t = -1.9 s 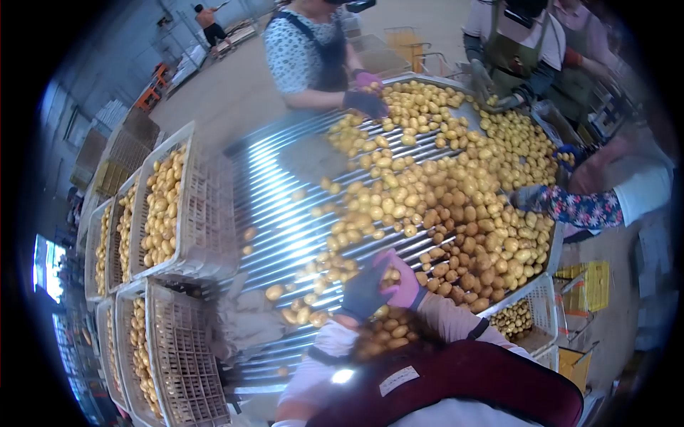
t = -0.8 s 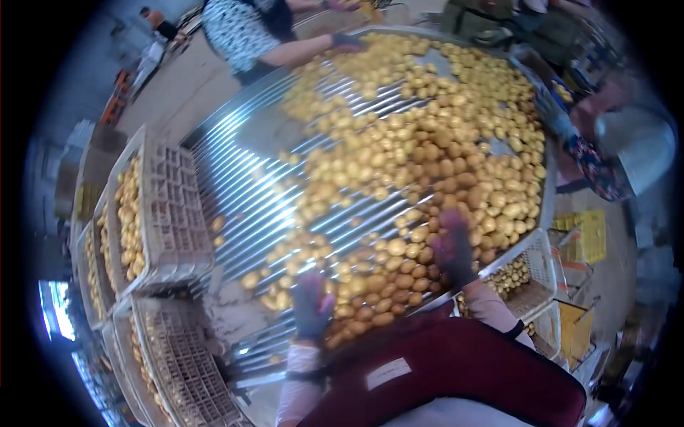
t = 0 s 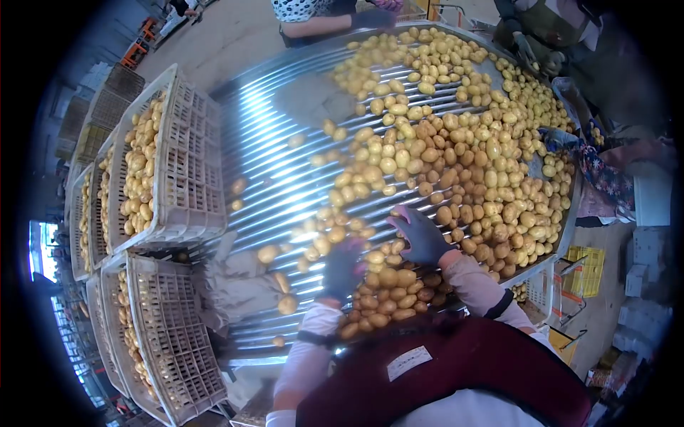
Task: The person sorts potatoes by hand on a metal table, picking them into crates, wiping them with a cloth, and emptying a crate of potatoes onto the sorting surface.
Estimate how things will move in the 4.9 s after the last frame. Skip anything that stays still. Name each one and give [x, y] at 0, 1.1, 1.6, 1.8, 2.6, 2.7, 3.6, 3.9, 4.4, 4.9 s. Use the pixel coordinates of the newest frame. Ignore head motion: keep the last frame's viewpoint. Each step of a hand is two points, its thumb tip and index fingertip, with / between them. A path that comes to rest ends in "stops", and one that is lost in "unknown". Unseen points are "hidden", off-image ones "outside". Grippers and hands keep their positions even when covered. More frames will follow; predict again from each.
handful of potatoes: hidden hidden [389, 239] [396, 234] [428, 279] [447, 286] hidden hidden hidden hidden
left hand: [366, 265]/[365, 240] [336, 261]/[335, 249] [349, 241]/[346, 230] [336, 260]/[337, 246] [433, 301]/[420, 262] [430, 295]/[424, 264] [350, 308]/[326, 292] [337, 289]/[315, 272] [368, 289]/[356, 268] [369, 306]/[365, 299]
right hand: [403, 250]/[390, 218] [364, 249]/[368, 236] [393, 240]/[389, 225] [386, 246]/[387, 229] [434, 253]/[420, 252] [471, 251]/[458, 253] [490, 265]/[501, 245] [475, 207]/[483, 185] [442, 258]/[445, 253] [450, 267]/[456, 243]

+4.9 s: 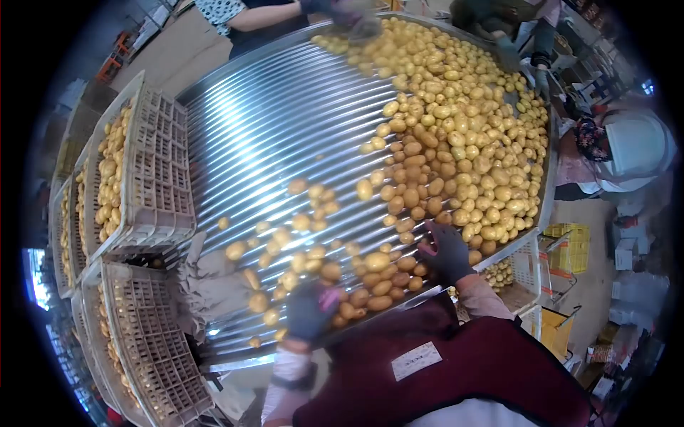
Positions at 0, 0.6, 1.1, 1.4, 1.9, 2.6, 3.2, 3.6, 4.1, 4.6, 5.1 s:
handful of potatoes: hidden [375, 259] [372, 261] [376, 258] [373, 250] [567, 277] hidden hidden hidden hidden hidden
left hand: [337, 294]/[332, 287] [368, 274]/[357, 242] [362, 271]/[360, 234] [380, 258]/[366, 229] [385, 272]/[367, 238] [282, 278]/[274, 264] [316, 324]/[289, 300] [290, 277]/[272, 260] [178, 242]/[168, 237] [182, 244]/[167, 241] [175, 265]/[173, 251]
right hand: [422, 248]/[427, 223] [405, 257]/[401, 237] [383, 269]/[376, 247] [382, 265]/[367, 248] [398, 217]/[374, 226] [571, 274]/[563, 266] [381, 275]/[374, 257] [424, 207]/[432, 178] [392, 194]/[402, 163] [390, 183]/[402, 155] [389, 184]/[402, 154]

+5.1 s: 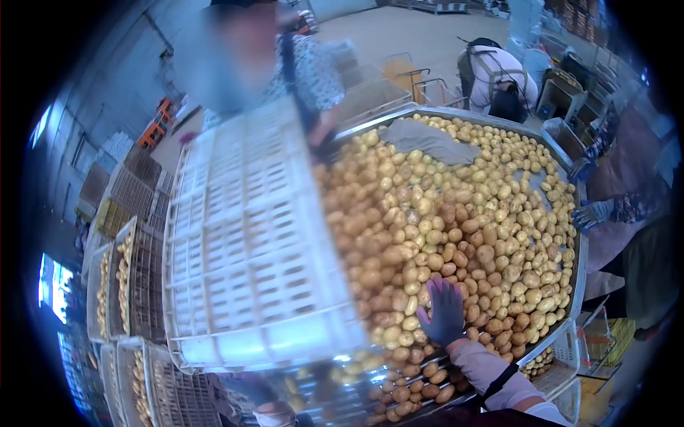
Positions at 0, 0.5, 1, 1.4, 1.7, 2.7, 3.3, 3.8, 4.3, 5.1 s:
white plastic crate: [262, 240] [298, 229] [288, 207] [194, 170] [194, 170] hidden hidden hidden hidden hidden
handful of potatoes: hidden hidden hidden hidden hidden [405, 372] [440, 408] [549, 404] hidden hidden
left hand: [220, 371]/[217, 356] [298, 376]/[251, 366] [217, 330]/[162, 302] [333, 398]/[307, 383] [345, 401]/[317, 386] [368, 372]/[357, 362] [450, 420]/[442, 393] [399, 403]/[386, 372] [373, 380]/[369, 359] [377, 374]/[371, 356]
right hand: [420, 310]/[431, 282] [427, 310]/[435, 291] [436, 309]/[441, 290] [436, 304]/[436, 285] [397, 328]/[392, 312] [420, 356]/[405, 353] [423, 409]/[423, 388] [562, 392]/[553, 385] [522, 382]/[537, 372] [392, 326]/[388, 312]

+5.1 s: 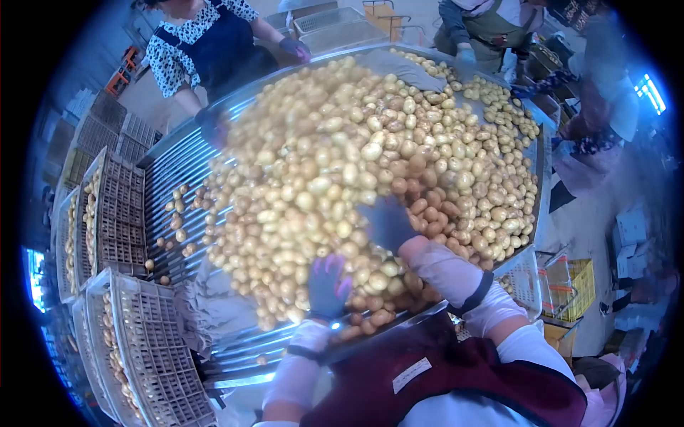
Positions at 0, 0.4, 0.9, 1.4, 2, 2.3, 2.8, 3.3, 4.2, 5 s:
handful of potatoes: hidden hidden hidden hidden hidden hidden [455, 230] [440, 270] [532, 328] hidden
left hand: [349, 281]/[343, 260] [350, 281]/[343, 259] [350, 279]/[343, 259] [348, 280]/[342, 260] [347, 280]/[343, 260] [348, 280]/[340, 259] [378, 260]/[384, 245] [382, 262]/[380, 257] [369, 278]/[361, 247] [347, 274]/[339, 249]
right hand: [365, 223]/[361, 208] [462, 240]/[454, 230] [504, 307]/[516, 298] [436, 221]/[440, 202] [525, 336]/[537, 336] [458, 244]/[469, 221] [452, 230]/[454, 218] [454, 264]/[437, 256] [542, 321]/[537, 332] [393, 193]/[391, 173]

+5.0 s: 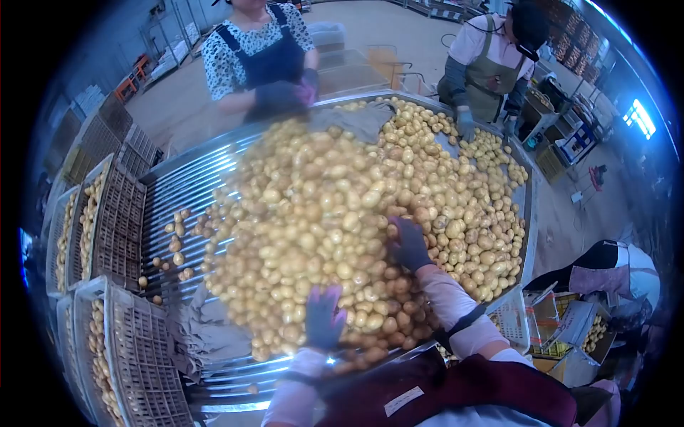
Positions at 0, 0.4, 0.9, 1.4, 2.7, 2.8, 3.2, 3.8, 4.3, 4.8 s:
yellow potato: [391, 230] [510, 324] hidden hidden hidden hidden hidden hidden hidden hidden
handful of potatoes: hidden hidden hidden [402, 255] [371, 334] [392, 323] hidden hidden hidden hidden
handful of potatoes: hidden hidden hidden hidden hidden hidden hidden hidden [379, 325] [374, 350]
left hand: [344, 311]/[338, 289] [343, 312]/[338, 289] [343, 311]/[337, 290] [347, 321]/[345, 305] [367, 346]/[356, 325] [364, 348]/[353, 325] [270, 331]/[256, 315] [272, 343]/[260, 327] [352, 358]/[354, 348] [361, 355]/[356, 352]
right hand: [390, 239]/[389, 220] [498, 323]/[514, 314] [424, 279]/[440, 254] [396, 263]/[400, 251] [376, 314]/[353, 319] [396, 304]/[384, 308] [518, 346]/[516, 339] [316, 332]/[311, 327] [375, 321]/[371, 318] [377, 346]/[376, 340]

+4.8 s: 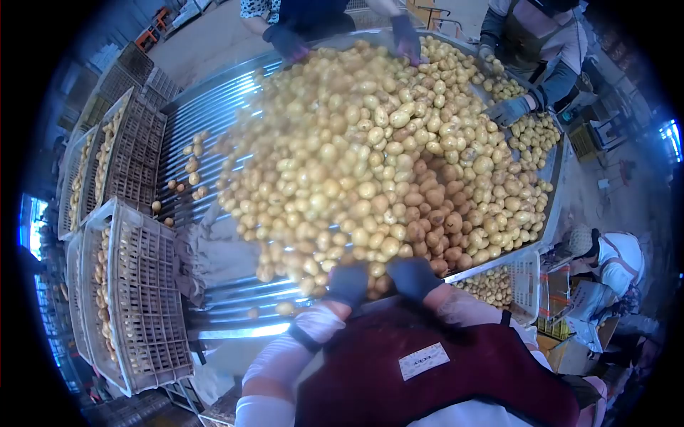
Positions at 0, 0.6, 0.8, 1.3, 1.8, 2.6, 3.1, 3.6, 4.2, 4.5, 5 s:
handful of potatoes: [385, 280] [407, 275] [436, 269] [516, 376] hidden hidden hidden hidden hidden hidden hidden
left hand: [370, 283]/[366, 280] [406, 287]/[409, 258] [432, 293]/[445, 265] [375, 239]/[364, 203] [382, 234]/[370, 202] [371, 234]/[361, 207] [371, 233]/[359, 206] [380, 183]/[370, 156] [394, 184]/[383, 172] [388, 217]/[381, 199] [296, 113]/[284, 109]
right hand: [389, 276]/[389, 270] [400, 288]/[394, 261] [440, 273]/[427, 256] [527, 372]/[524, 364] [468, 217]/[483, 198] [490, 152]/[496, 138] [467, 145]/[465, 132] [394, 131]/[401, 126] [410, 198]/[413, 182] [447, 200]/[453, 188] [362, 137]/[361, 123]

